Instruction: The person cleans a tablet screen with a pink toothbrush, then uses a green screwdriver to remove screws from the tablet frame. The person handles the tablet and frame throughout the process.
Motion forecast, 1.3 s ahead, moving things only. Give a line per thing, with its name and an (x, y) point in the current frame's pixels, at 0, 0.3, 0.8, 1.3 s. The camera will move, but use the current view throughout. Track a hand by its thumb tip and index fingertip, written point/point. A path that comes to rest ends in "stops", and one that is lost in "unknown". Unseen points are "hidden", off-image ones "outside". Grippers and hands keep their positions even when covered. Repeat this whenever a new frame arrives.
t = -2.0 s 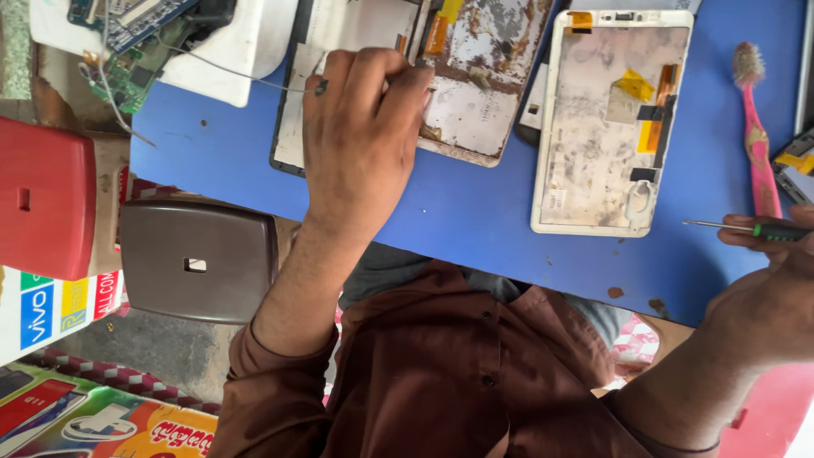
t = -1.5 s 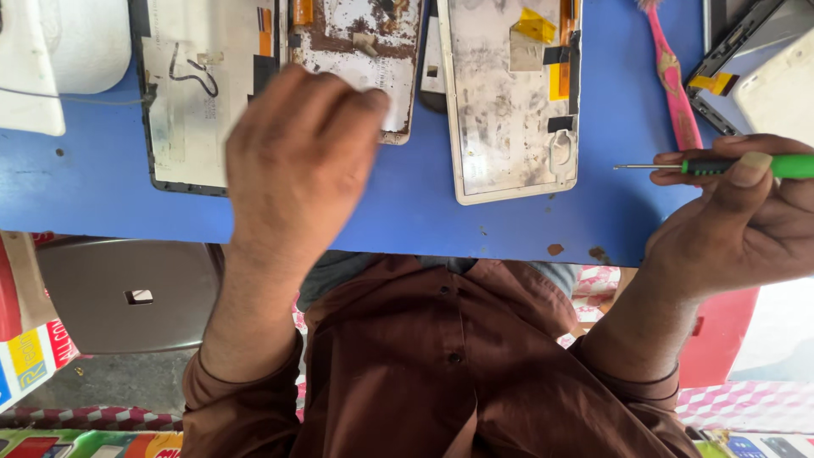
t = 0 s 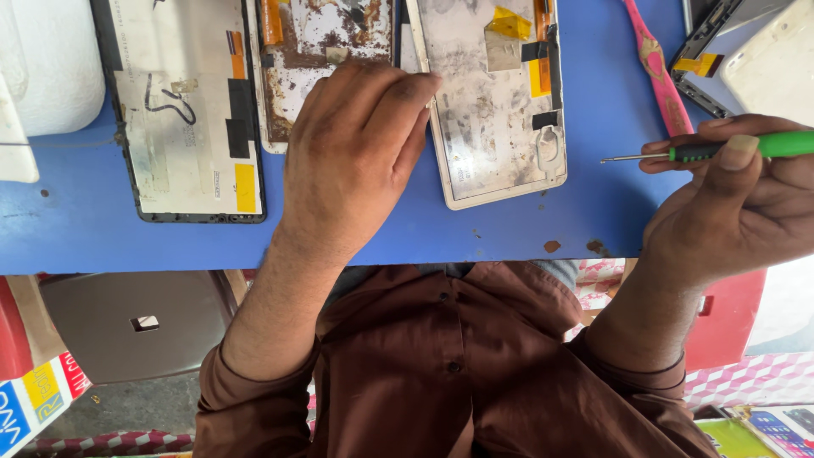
left hand: (426, 108)/(428, 87) (424, 104)/(434, 83) (443, 109)/(442, 93) (437, 106)/(447, 94)

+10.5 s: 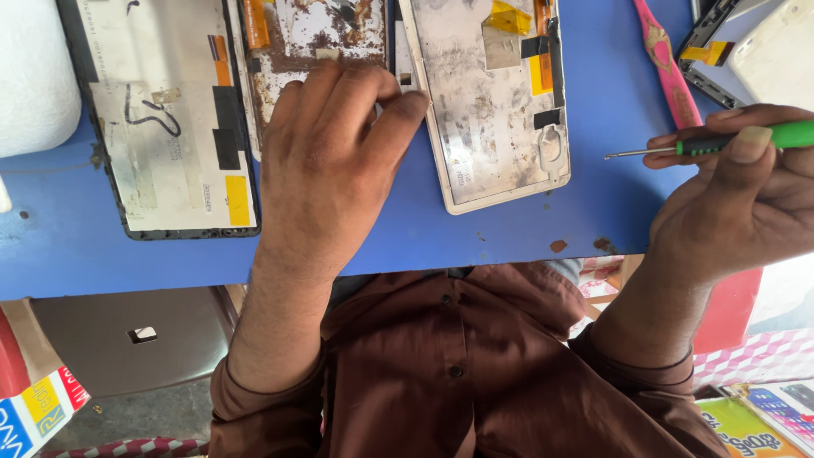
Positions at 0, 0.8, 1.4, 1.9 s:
left hand: (407, 108)/(406, 106) (407, 110)/(399, 123) (399, 110)/(397, 122) (401, 115)/(404, 107)

